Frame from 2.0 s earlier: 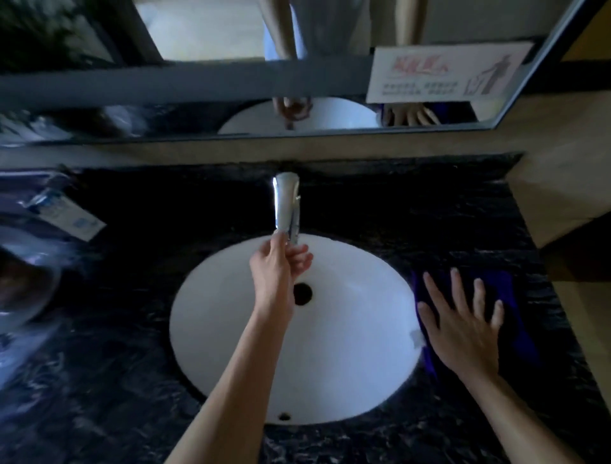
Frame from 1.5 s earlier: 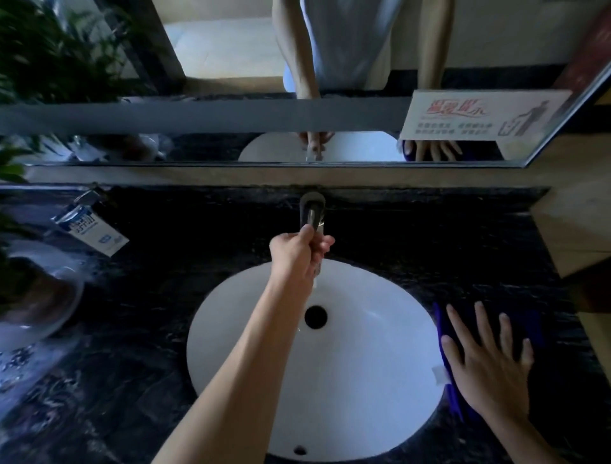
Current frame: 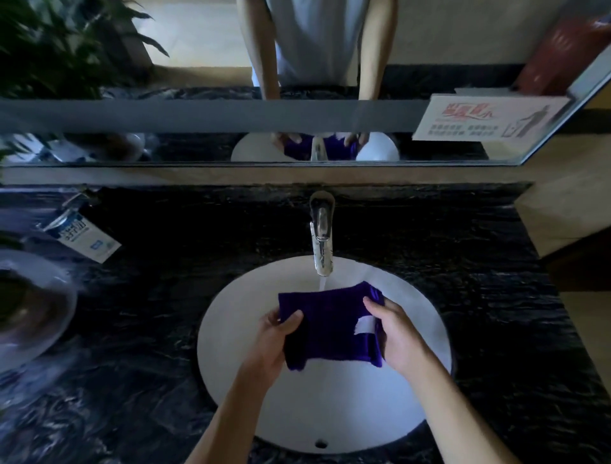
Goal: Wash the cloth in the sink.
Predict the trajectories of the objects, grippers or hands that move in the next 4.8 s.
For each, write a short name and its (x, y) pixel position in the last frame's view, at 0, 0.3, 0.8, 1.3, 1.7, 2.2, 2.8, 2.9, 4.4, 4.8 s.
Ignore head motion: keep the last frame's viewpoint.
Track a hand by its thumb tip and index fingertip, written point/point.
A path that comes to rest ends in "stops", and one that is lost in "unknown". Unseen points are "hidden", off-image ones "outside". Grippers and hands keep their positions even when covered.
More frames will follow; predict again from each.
purple cloth: (330, 325) (325, 310) (325, 292) (348, 298) (334, 299) (290, 299) (329, 288) hidden hidden (314, 291)
left hand: (302, 315)/(305, 310) (295, 303)/(292, 287) (299, 300)/(300, 294) (323, 286)/(324, 285) (313, 287)/(311, 286) (265, 288)/(265, 280) (325, 281)/(331, 282) (310, 278)/(322, 279) unknown
right hand: (362, 300)/(350, 297) (362, 291)/(359, 277) (353, 296)/(344, 284) (373, 281)/(373, 284) (361, 285)/(352, 286) (319, 284)/(311, 278) (313, 279)/(320, 277) (308, 274)/(316, 276) (317, 273)/(319, 277) (321, 277)/(321, 281)

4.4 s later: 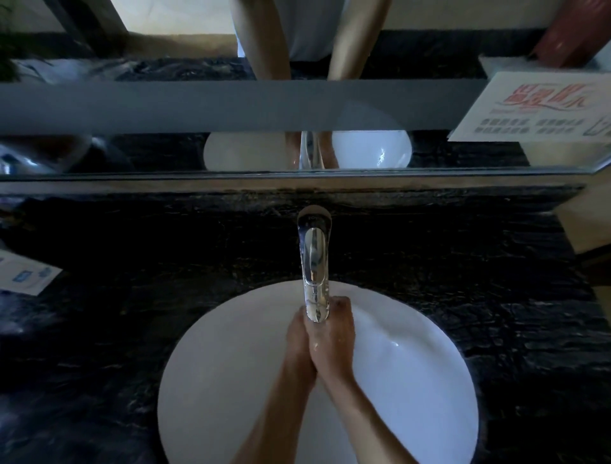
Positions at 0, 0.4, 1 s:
right hand: (309, 305)/(312, 307) (314, 312)/(315, 313) (323, 287)/(309, 308)

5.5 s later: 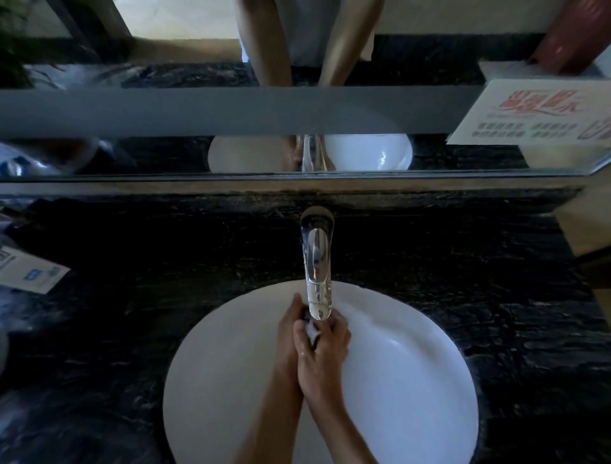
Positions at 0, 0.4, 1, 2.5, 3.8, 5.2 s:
purple cloth: hidden hidden hidden (326, 336) (317, 336) (318, 375)

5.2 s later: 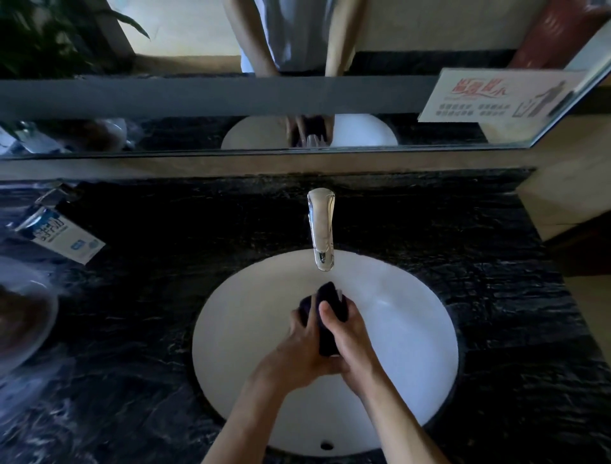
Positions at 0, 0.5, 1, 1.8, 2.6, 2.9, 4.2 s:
purple cloth: (325, 316) (335, 322) (347, 318) (335, 314) (330, 316) hidden (338, 341)
left hand: (348, 364)/(323, 288) (302, 286)/(331, 321) (333, 289)/(370, 322) (351, 322)/(344, 316) (351, 328)/(346, 322) (342, 335)/(331, 323) (335, 349)/(332, 346)
right hand: (317, 301)/(319, 295) (344, 297)/(327, 287) (349, 277)/(331, 287) (328, 299)/(332, 296) (327, 298)/(320, 302) (330, 300)/(328, 297) (336, 342)/(349, 334)

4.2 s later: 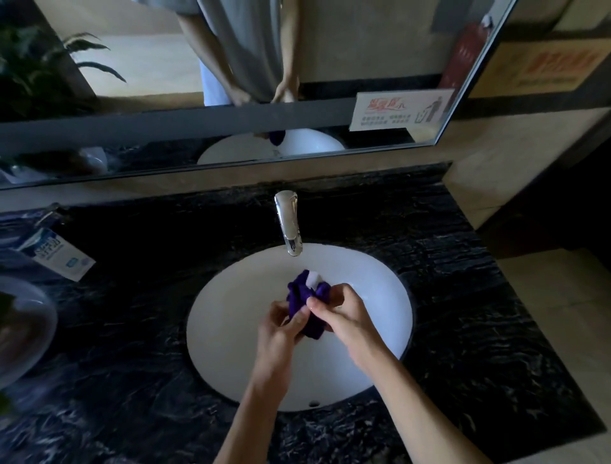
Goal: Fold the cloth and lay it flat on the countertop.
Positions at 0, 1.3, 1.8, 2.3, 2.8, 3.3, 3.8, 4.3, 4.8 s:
purple cloth: (308, 302) (482, 353) (472, 320) (432, 251) (432, 248) (460, 251) (458, 279) (477, 279) (475, 294)
left hand: (306, 307)/(305, 309) (461, 325)/(468, 324) (429, 290)/(438, 292) (399, 220)/(396, 221) (422, 252)/(409, 250) (447, 283)/(444, 279) (462, 323)/(438, 318) (461, 323)/(466, 322) (470, 338)/(454, 329)
right hand: (306, 299)/(318, 298) (498, 343)/(486, 329) (492, 289)/(491, 290) (461, 214)/(461, 221) (462, 250)/(470, 247) (504, 267)/(510, 264) (511, 316)/(511, 313) (534, 317)/(533, 307) (530, 334)/(533, 331)

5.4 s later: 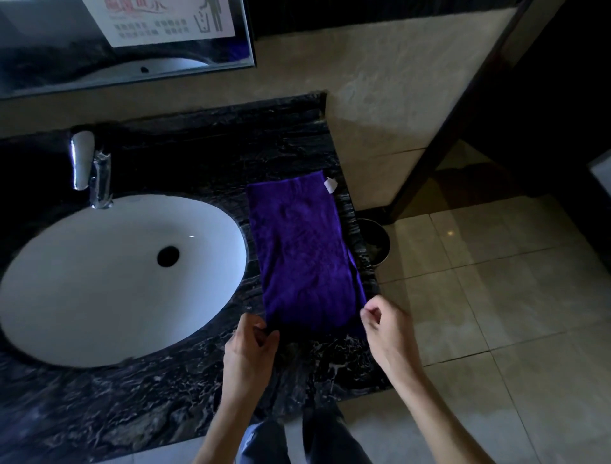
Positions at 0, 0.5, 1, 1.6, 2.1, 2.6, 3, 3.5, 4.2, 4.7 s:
purple cloth: (304, 256) (304, 258) (306, 260) (305, 260) (304, 260) (305, 270) (307, 272) (306, 268) (308, 273) (303, 238)
left hand: (275, 337)/(264, 329) (281, 330)/(272, 338) (278, 337)/(277, 338) (273, 341)/(274, 345) (269, 342)/(267, 349) (268, 357)/(259, 359) (260, 320)/(253, 322) (301, 288)/(281, 261) (286, 219)/(274, 197) (281, 177)/(269, 156)
right hand: (363, 313)/(366, 319) (351, 315)/(354, 325) (364, 311)/(372, 310) (360, 316)/(366, 322) (362, 318)/(367, 328) (369, 334)/(374, 340) (378, 301)/(378, 307) (321, 286)/(330, 255) (302, 215)/(311, 189) (295, 179)/(302, 157)

